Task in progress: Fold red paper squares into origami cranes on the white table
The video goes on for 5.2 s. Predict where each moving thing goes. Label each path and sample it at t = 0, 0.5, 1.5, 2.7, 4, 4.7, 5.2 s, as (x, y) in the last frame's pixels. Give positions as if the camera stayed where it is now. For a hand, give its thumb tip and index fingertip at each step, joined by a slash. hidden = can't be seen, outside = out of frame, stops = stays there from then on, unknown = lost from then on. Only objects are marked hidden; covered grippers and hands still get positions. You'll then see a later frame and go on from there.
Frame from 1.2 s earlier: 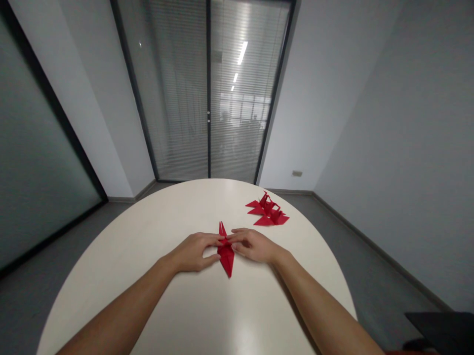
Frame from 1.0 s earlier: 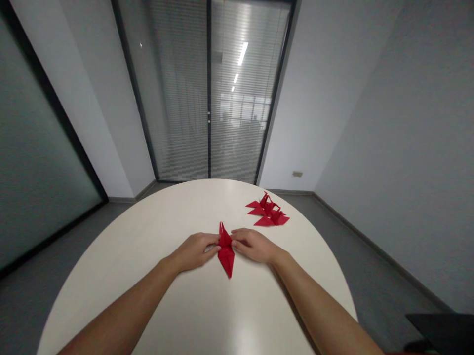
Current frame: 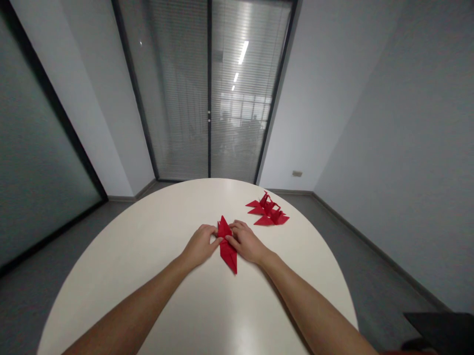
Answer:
left hand: (222, 238)/(220, 239) (219, 237)/(220, 222) (220, 238)/(220, 220) (225, 232)/(220, 220) (225, 232)/(224, 231) (220, 247)/(226, 246) (222, 240)/(226, 243)
right hand: (226, 236)/(226, 239) (226, 237)/(229, 233) (229, 234)/(230, 233) (229, 236)/(233, 231) (228, 233)/(229, 233) (232, 245)/(229, 245) unknown

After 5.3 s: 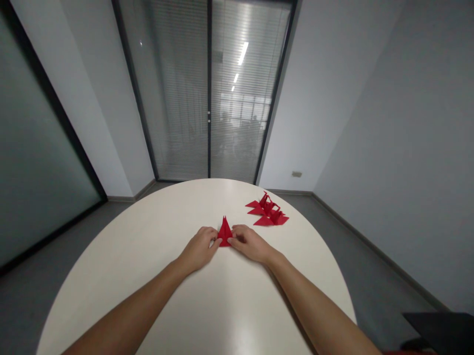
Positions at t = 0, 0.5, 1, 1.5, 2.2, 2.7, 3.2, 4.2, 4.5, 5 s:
red paper origami crane: (225, 235) (226, 232) (226, 233) (226, 234) (228, 235) (228, 236) (229, 236) (227, 245) stops
left hand: (222, 239)/(224, 243) (220, 239)/(220, 242) (219, 237)/(219, 241) (219, 237)/(220, 232) (226, 245)/(226, 243) (226, 253)/(233, 241) (226, 250)/(231, 243) (221, 246)/(228, 245) (221, 245)/(226, 246) (221, 240)/(222, 244)
right hand: (228, 240)/(234, 248) (227, 240)/(231, 243) (228, 236)/(234, 243) (230, 236)/(227, 232) (232, 245)/(222, 241) (232, 245)/(226, 228) (233, 243)/(228, 228) (238, 243)/(226, 240) (235, 242)/(227, 242) (233, 239)/(232, 241)

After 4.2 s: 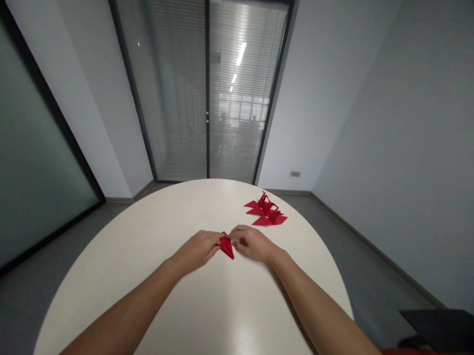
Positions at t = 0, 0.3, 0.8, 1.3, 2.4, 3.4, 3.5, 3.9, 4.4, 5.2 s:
red paper origami crane: (227, 246) (226, 246) (226, 245) (225, 244) (223, 246) (224, 247) (224, 248) (222, 249) (222, 249) (225, 233)
left hand: (220, 246)/(227, 245) (220, 245)/(226, 246) (220, 240)/(221, 244) (217, 239)/(220, 236) (214, 243)/(224, 242) (215, 245)/(225, 243) (216, 247)/(226, 242) (219, 240)/(223, 241) (220, 239)/(222, 242) (221, 240)/(224, 233)
right hand: (237, 243)/(225, 240) (234, 242)/(226, 242) (232, 239)/(231, 241) (231, 239)/(231, 239) (231, 247)/(221, 239) (229, 248)/(221, 240) (229, 245)/(222, 240) (228, 239)/(226, 242) (227, 248)/(222, 235) (229, 237)/(227, 236)

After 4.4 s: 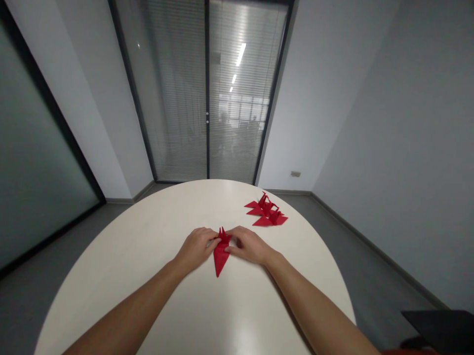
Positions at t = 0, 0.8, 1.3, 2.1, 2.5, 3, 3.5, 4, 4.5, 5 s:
red paper origami crane: (221, 250) (225, 234) (224, 230) (226, 241) (226, 243) (227, 246) (228, 246) (227, 244) stops
left hand: (220, 240)/(222, 243) (221, 241)/(224, 234) (227, 237)/(229, 235) (221, 243)/(223, 239) (218, 242)/(221, 241) (216, 247)/(225, 249) (227, 252)/(227, 250) (225, 247)/(223, 244) stops
right hand: (227, 249)/(222, 236) (229, 238)/(227, 237) (227, 238)/(227, 236) (229, 240)/(231, 244) (230, 240)/(228, 240) (235, 246)/(224, 246) (230, 248)/(225, 244) (231, 244)/(229, 235) (229, 245)/(230, 243) (230, 247)/(228, 232)

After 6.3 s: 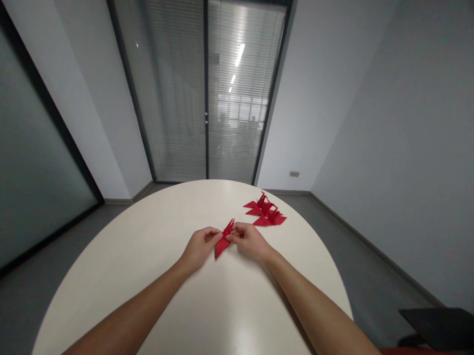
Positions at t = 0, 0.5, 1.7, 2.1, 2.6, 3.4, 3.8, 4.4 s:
right hand: (225, 237)/(226, 236) (228, 233)/(229, 232) (228, 241)/(226, 227) (229, 237)/(229, 226) (230, 238)/(228, 223) (233, 226)/(231, 226) (235, 228)/(233, 225) (236, 230)/(233, 227)

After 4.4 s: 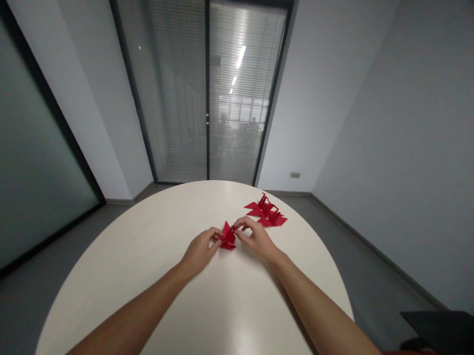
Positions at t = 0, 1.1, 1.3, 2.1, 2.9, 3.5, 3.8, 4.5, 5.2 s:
red paper origami crane: (227, 238) (224, 252) (224, 253) (222, 253) (226, 252) (224, 234) (216, 226) (222, 224) (223, 226)
left hand: (221, 241)/(224, 238) (213, 237)/(222, 237) (219, 232)/(224, 225) (221, 238)/(223, 237) (217, 238)/(221, 236) (218, 240)/(219, 225) (211, 232)/(211, 222) (221, 231)/(219, 230) (223, 235)/(219, 234)
right hand: (237, 231)/(233, 228) (231, 236)/(230, 233) (229, 237)/(227, 233) (228, 241)/(224, 239) (230, 235)/(227, 236) (233, 228)/(232, 228) (227, 233)/(231, 232) (228, 235)/(233, 223) (225, 236)/(234, 225)

